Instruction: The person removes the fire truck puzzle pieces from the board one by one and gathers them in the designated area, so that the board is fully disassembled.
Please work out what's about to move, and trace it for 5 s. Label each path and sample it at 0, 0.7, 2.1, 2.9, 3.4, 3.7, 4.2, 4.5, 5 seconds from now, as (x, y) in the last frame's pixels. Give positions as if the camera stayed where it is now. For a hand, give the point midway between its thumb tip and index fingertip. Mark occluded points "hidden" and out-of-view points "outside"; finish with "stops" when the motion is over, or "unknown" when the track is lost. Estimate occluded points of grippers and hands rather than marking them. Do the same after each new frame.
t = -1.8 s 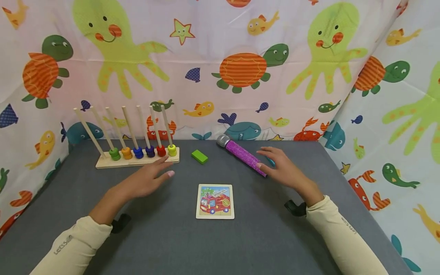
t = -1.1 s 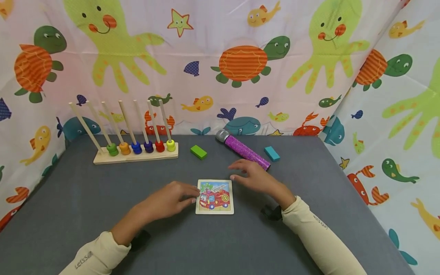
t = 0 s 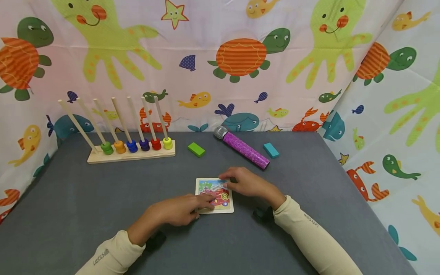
puzzle corner piece with green tree and sky: (204, 186) (204, 186) (202, 185) (202, 186) (202, 184) (203, 185) (219, 178) (231, 179) (240, 181)
right hand: (224, 181) (209, 181) (205, 180) (205, 179) (204, 178) (204, 179) (220, 173) (230, 173) (240, 175)

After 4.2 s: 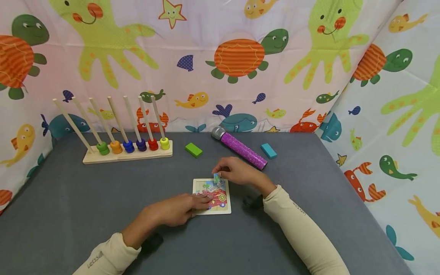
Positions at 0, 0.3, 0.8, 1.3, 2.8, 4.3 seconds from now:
puzzle corner piece with green tree and sky: (217, 179) (228, 180) (238, 181) stops
right hand: (218, 173) (228, 174) (238, 176) (236, 172) (207, 182) (209, 180)

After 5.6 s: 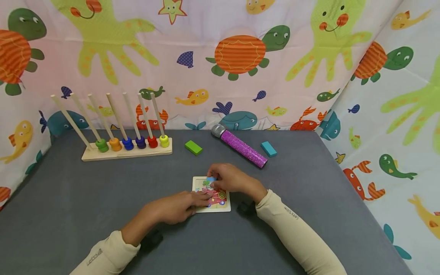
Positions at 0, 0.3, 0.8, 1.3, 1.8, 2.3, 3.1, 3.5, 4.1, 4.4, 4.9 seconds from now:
puzzle edge piece with blue sky and green tab: (210, 181) (210, 181) (213, 181) (222, 178) (240, 178) (250, 180) (255, 180) stops
right hand: (212, 181) (213, 180) (216, 177) (224, 174) (240, 174) (252, 175) (255, 174) (247, 174) (229, 179) (224, 181) (219, 181)

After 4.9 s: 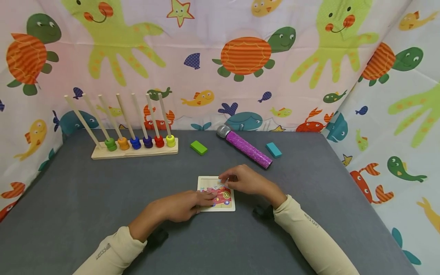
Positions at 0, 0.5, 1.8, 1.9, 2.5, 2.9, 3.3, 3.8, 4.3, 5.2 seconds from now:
puzzle corner piece with blue sky and ladder: (225, 183) (223, 183) (224, 181) (225, 181) (225, 182) (230, 179) (239, 179) (258, 175) (269, 179) (274, 182)
right hand: (224, 181) (221, 182) (224, 180) (224, 180) (224, 182) (228, 175) (238, 174) (257, 170) (268, 173) (273, 176)

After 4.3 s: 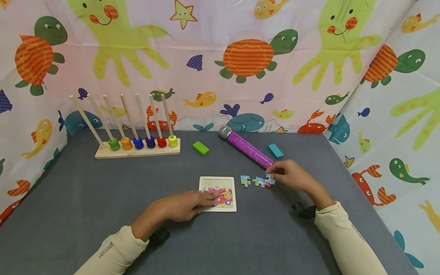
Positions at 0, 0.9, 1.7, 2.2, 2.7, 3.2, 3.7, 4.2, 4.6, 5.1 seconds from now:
left hand: (212, 206) (212, 206) (214, 198) (207, 190) stops
right hand: (269, 174) (274, 177) (262, 176) (238, 181) (216, 190) (212, 189) stops

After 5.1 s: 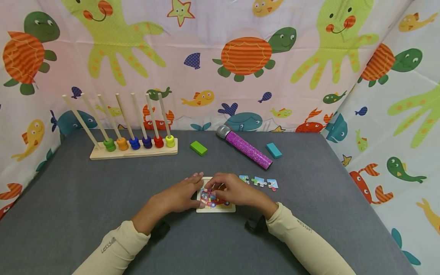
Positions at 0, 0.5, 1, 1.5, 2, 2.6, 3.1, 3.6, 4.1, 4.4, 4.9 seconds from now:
puzzle piece with red truck cab window: (207, 194) (207, 195) (216, 194) (227, 191) (237, 189) (244, 192) (245, 195) stops
right hand: (211, 190) (211, 189) (218, 187) (229, 185) (238, 183) (247, 186) (246, 189) (246, 189) (250, 187) (242, 186) (226, 189)

